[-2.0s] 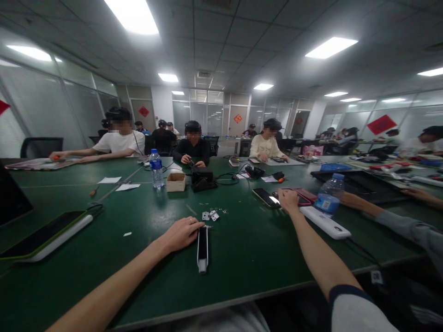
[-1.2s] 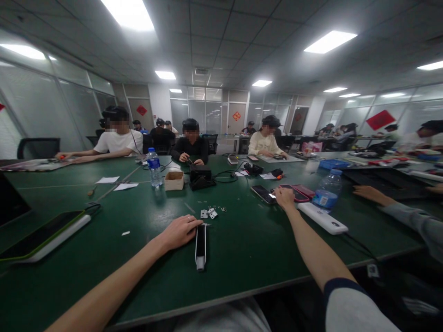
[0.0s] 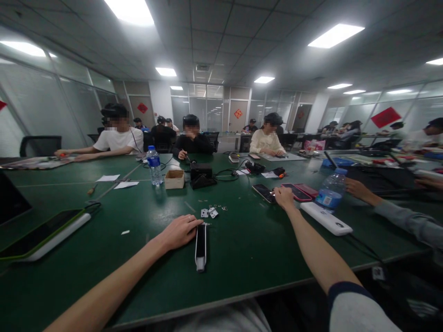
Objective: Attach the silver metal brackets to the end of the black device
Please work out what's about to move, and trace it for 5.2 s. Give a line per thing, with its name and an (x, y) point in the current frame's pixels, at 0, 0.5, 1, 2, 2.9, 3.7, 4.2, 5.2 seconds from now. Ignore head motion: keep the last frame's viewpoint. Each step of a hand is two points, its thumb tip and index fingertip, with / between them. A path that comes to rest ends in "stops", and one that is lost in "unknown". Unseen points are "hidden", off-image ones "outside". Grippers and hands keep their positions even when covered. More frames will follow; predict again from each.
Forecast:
right hand: (276, 189)/(272, 195) (278, 188)/(274, 195) (278, 189)/(274, 195) (226, 207)/(222, 208) (227, 207)/(229, 207) (233, 205)/(232, 205) (217, 218)/(214, 217) (209, 227)/(206, 225)

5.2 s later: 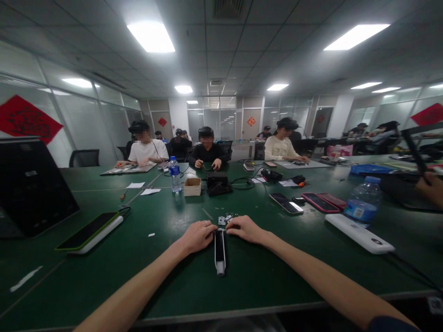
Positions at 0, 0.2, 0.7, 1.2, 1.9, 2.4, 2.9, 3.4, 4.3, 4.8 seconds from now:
left hand: (212, 233)/(218, 230) (212, 233)/(218, 230) (212, 234)/(218, 230) (214, 232)/(219, 229) (214, 231)/(220, 228) (214, 232)/(219, 229) (214, 232)/(219, 229) (213, 233)/(219, 229) (220, 228)/(221, 226) (210, 229)/(213, 227)
right hand: (227, 233)/(224, 232) (226, 233)/(223, 232) (226, 235)/(223, 225) (248, 218)/(245, 218) (243, 211)/(239, 212) (237, 216)/(234, 210) (238, 214)/(235, 210) (235, 215)/(232, 214) (221, 226)/(221, 224) (232, 229)/(232, 228)

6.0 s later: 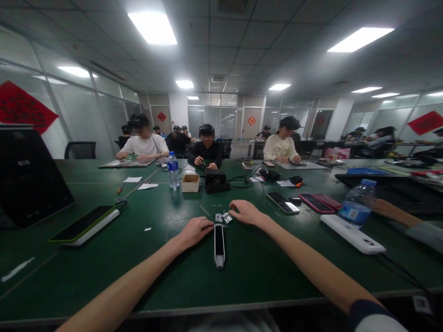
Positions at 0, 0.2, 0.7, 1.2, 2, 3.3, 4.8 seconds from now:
silver metal bracket: (227, 218) (226, 218) (247, 208) stops
right hand: (230, 212)/(230, 210) (225, 217)/(226, 215) (245, 205)/(246, 205) (228, 220)/(227, 219) (216, 218)/(214, 217) (227, 228)/(227, 230) (225, 219)/(226, 220)

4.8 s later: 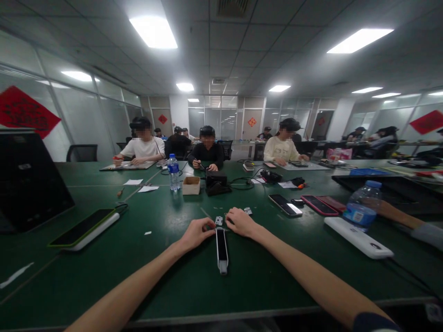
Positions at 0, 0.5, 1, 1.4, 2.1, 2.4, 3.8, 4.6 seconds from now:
right hand: (227, 223)/(228, 224) (226, 225)/(227, 227) (223, 227)/(222, 229) (221, 228)/(220, 231) (222, 227)/(223, 227) (229, 230)/(230, 230) (229, 223)/(225, 219) (231, 221)/(226, 218)

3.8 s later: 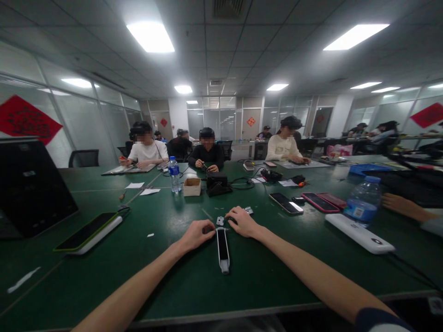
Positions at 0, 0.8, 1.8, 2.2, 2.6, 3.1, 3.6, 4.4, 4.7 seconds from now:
right hand: (229, 221)/(226, 218) (232, 219)/(227, 217) (239, 223)/(238, 223) (237, 225)/(235, 224) (235, 224)/(235, 224) (236, 224)/(239, 227) (232, 228)/(228, 227) (230, 232)/(228, 230) (229, 232)/(227, 231)

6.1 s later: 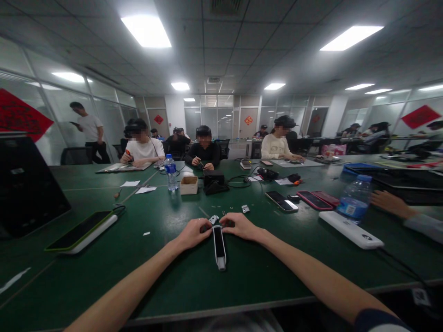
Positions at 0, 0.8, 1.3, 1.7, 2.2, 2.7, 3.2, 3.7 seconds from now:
right hand: (221, 232)/(219, 226) (224, 231)/(224, 227) (236, 208)/(234, 208) (233, 211)/(233, 208) (230, 213)/(233, 210) (230, 218)/(230, 218) (228, 229)/(225, 226) (225, 231)/(224, 227)

